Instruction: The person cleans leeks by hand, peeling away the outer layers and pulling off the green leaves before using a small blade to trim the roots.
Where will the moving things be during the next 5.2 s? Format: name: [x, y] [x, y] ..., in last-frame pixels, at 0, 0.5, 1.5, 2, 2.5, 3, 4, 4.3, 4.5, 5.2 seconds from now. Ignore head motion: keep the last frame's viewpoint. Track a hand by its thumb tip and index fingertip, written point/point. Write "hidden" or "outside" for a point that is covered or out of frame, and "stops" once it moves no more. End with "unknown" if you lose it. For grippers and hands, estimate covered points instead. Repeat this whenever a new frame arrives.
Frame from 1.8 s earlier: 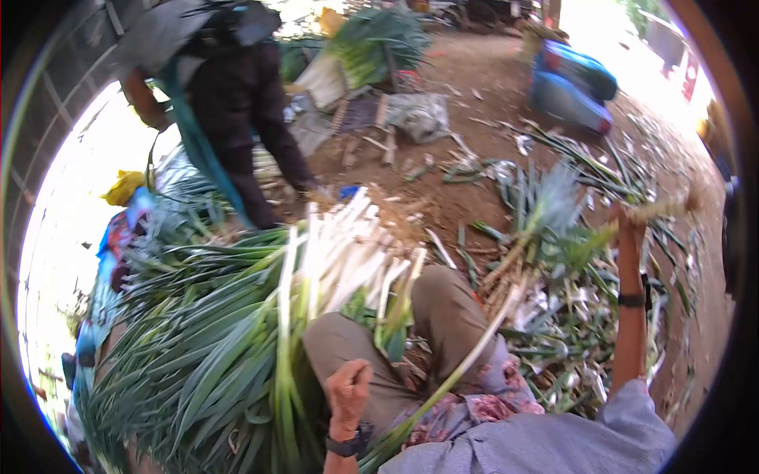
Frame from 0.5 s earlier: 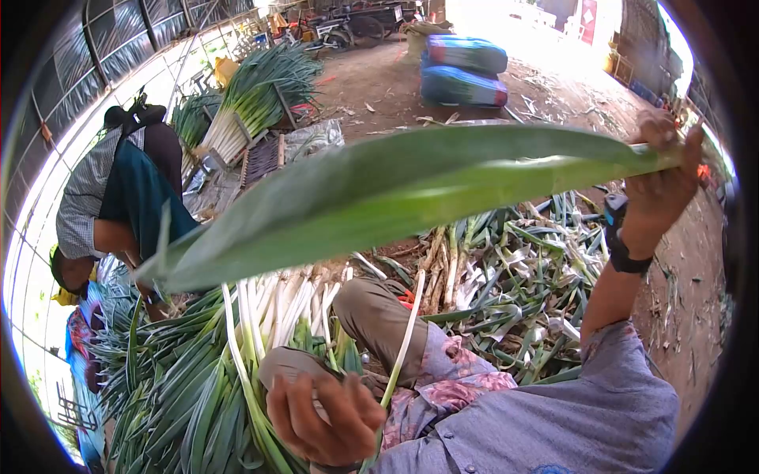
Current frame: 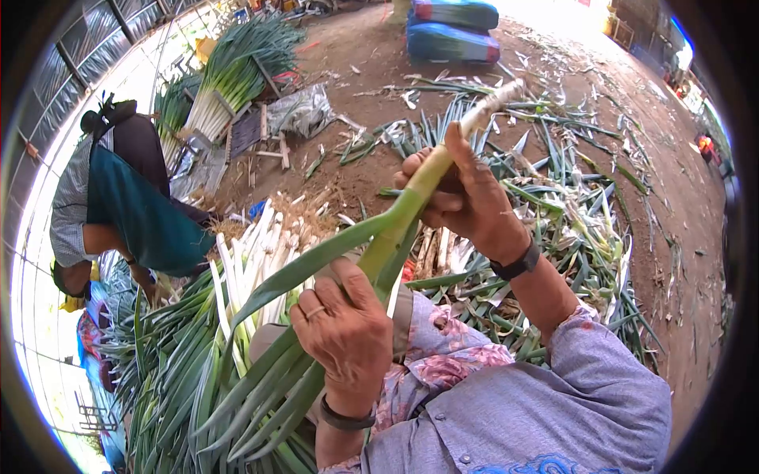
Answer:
long leek with roots: [409, 204] [374, 241] [345, 284] [359, 298] [332, 317] [327, 302] [348, 301] [373, 314] [334, 322] [348, 310]
left hand: [342, 284]/[331, 263] [377, 282]/[363, 276] [355, 326]/[342, 324] [361, 333]/[347, 326] [335, 359]/[321, 352] [343, 334]/[332, 328] [361, 356]/[353, 344] [362, 388]/[355, 377] [343, 385]/[338, 378] [361, 358]/[356, 353]
right hand: [455, 123]/[416, 170] [376, 226]/[383, 252] [367, 273]/[347, 251] [381, 272]/[376, 264] [525, 94]/[525, 89] [383, 241]/[379, 243] [414, 188]/[420, 189] [523, 146]/[525, 145] [556, 152]/[558, 148] [368, 270]/[355, 255]

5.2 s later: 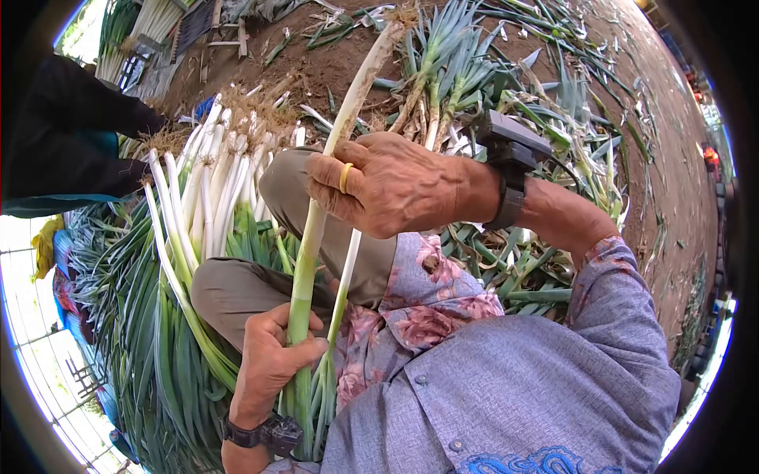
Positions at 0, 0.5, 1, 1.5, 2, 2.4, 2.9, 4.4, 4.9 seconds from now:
long leek with roots: [305, 273] [317, 272] [306, 274] [289, 259] [278, 227] [276, 214] [279, 218] [182, 337] [97, 349]
left hand: [327, 343]/[320, 330] [333, 344]/[326, 331] [321, 340]/[314, 327] [303, 346]/[310, 326] [291, 269]/[291, 252] [289, 262]/[291, 253] [289, 248]/[275, 247] [223, 408]/[230, 392] [128, 379]/[142, 379]
right hand: [337, 206]/[315, 182] [346, 204]/[344, 199] [455, 56]/[451, 54] [376, 105]/[347, 109] [276, 97]/[286, 134] [273, 152]/[309, 172] [296, 188]/[304, 191] [535, 67]/[541, 65] [531, 114]/[534, 106]

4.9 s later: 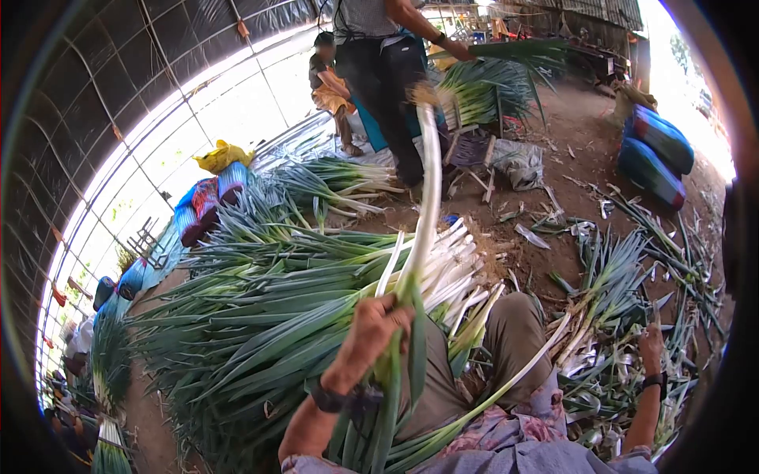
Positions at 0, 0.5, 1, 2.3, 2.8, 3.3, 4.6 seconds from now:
long leek with roots: [410, 276] [438, 295] [484, 355] [479, 360] [459, 395] [467, 414] [378, 278]
thin peeled leek: [492, 399] [492, 399] [492, 399] [492, 399] [492, 399] [492, 399] [549, 370]
left hand: [414, 310]/[416, 320] [441, 318]/[440, 328] [475, 379]/[459, 375] [483, 382]/[485, 370] [484, 404]/[485, 395] [475, 423]/[481, 411] [496, 408]/[502, 396]
right hand: [644, 335]/[647, 330] [568, 275]/[573, 273] [528, 244]/[544, 249] [668, 227]/[658, 240] [620, 337]/[621, 342] [561, 326]/[555, 329] [628, 287]/[622, 287]

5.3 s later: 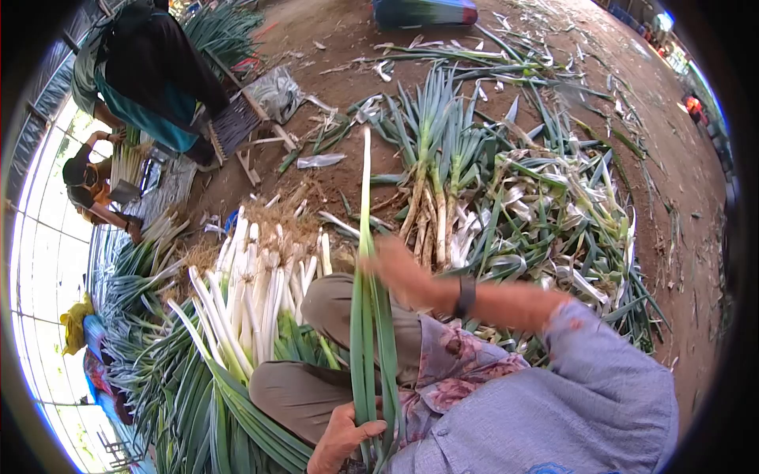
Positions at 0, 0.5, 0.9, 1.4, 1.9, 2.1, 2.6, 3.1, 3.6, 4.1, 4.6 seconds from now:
thin peeled leek: [366, 261] [432, 136] [396, 105] [396, 105] [396, 105] [396, 105] [396, 105] [396, 105] hidden hidden hidden
thick leek with roots: [420, 184] [420, 184] [420, 184] [423, 201] [534, 157] [555, 169] [514, 191] [409, 301] [305, 337] [330, 340] [367, 359]
left hand: [384, 427]/[385, 400] [288, 401]/[278, 390] [290, 382]/[282, 375] [289, 383]/[282, 376] [288, 389]/[282, 383] [291, 394]/[285, 389] [298, 461]/[264, 471] [393, 365]/[380, 343] [305, 363]/[294, 345] [339, 370]/[338, 359] [366, 389]/[356, 372]
right hand: [357, 251]/[363, 257] [423, 184]/[431, 193] [402, 235]/[399, 227] [411, 231]/[404, 223] [563, 161]/[558, 152] [609, 177]/[590, 174] [719, 231]/[684, 253] [419, 340]/[397, 329] [541, 225]/[536, 218] [446, 296]/[442, 247] [371, 318]/[384, 301]

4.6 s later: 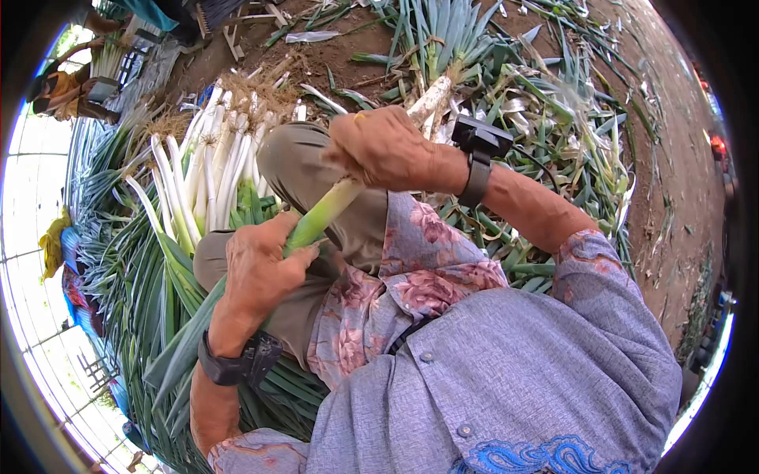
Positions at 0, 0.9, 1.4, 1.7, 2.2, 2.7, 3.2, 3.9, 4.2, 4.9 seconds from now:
thick leek with roots: [318, 219] [321, 220] [245, 260] [340, 223] [357, 223] [360, 216] [336, 202] [332, 238] [343, 252] [330, 229]
left hand: [309, 254]/[300, 231] [280, 246]/[277, 223] [216, 289]/[208, 273] [323, 278]/[312, 259] [362, 273]/[340, 247] [370, 259]/[354, 252] [346, 266]/[342, 250] [334, 303]/[327, 288] [347, 312]/[336, 296] [324, 279]/[347, 272]
right hand: [328, 160]/[348, 143] [353, 148]/[369, 158] [511, 69]/[524, 73] [419, 106]/[394, 125] [399, 87]/[384, 115] [395, 82]/[392, 106] [396, 98]/[399, 109] [492, 77]/[492, 82] [449, 51]/[454, 72] [367, 103]/[362, 144]

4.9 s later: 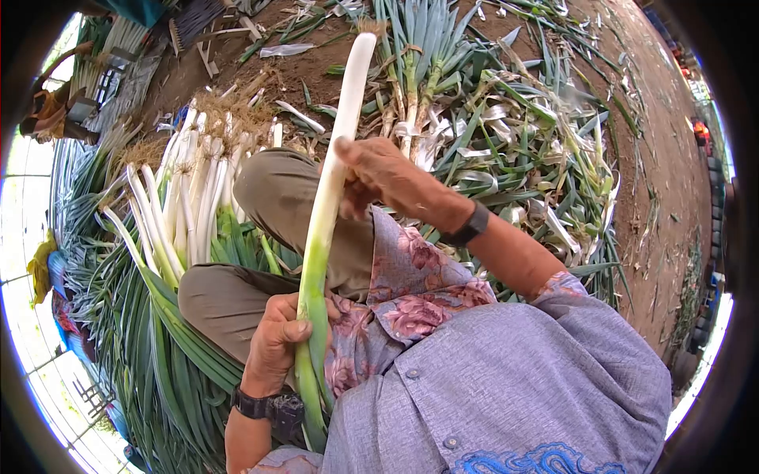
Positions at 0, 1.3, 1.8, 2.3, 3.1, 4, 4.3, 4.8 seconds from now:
thick leek with roots: [313, 273] [306, 240] [313, 244] [309, 255] [302, 317] [301, 322] [303, 324] [311, 328]
left hand: [311, 327]/[334, 313] [328, 305]/[324, 272] [333, 315]/[328, 282] [328, 329]/[325, 290] [316, 379]/[318, 348] [323, 379]/[317, 353] [325, 380]/[321, 356] [330, 381]/[325, 353]
right hand: [344, 136]/[341, 177] [324, 146]/[325, 179] [328, 137]/[334, 158] [341, 143]/[344, 134] [247, 245]/[264, 239] [293, 148]/[298, 172] [311, 156]/[293, 168] [317, 183]/[292, 203]

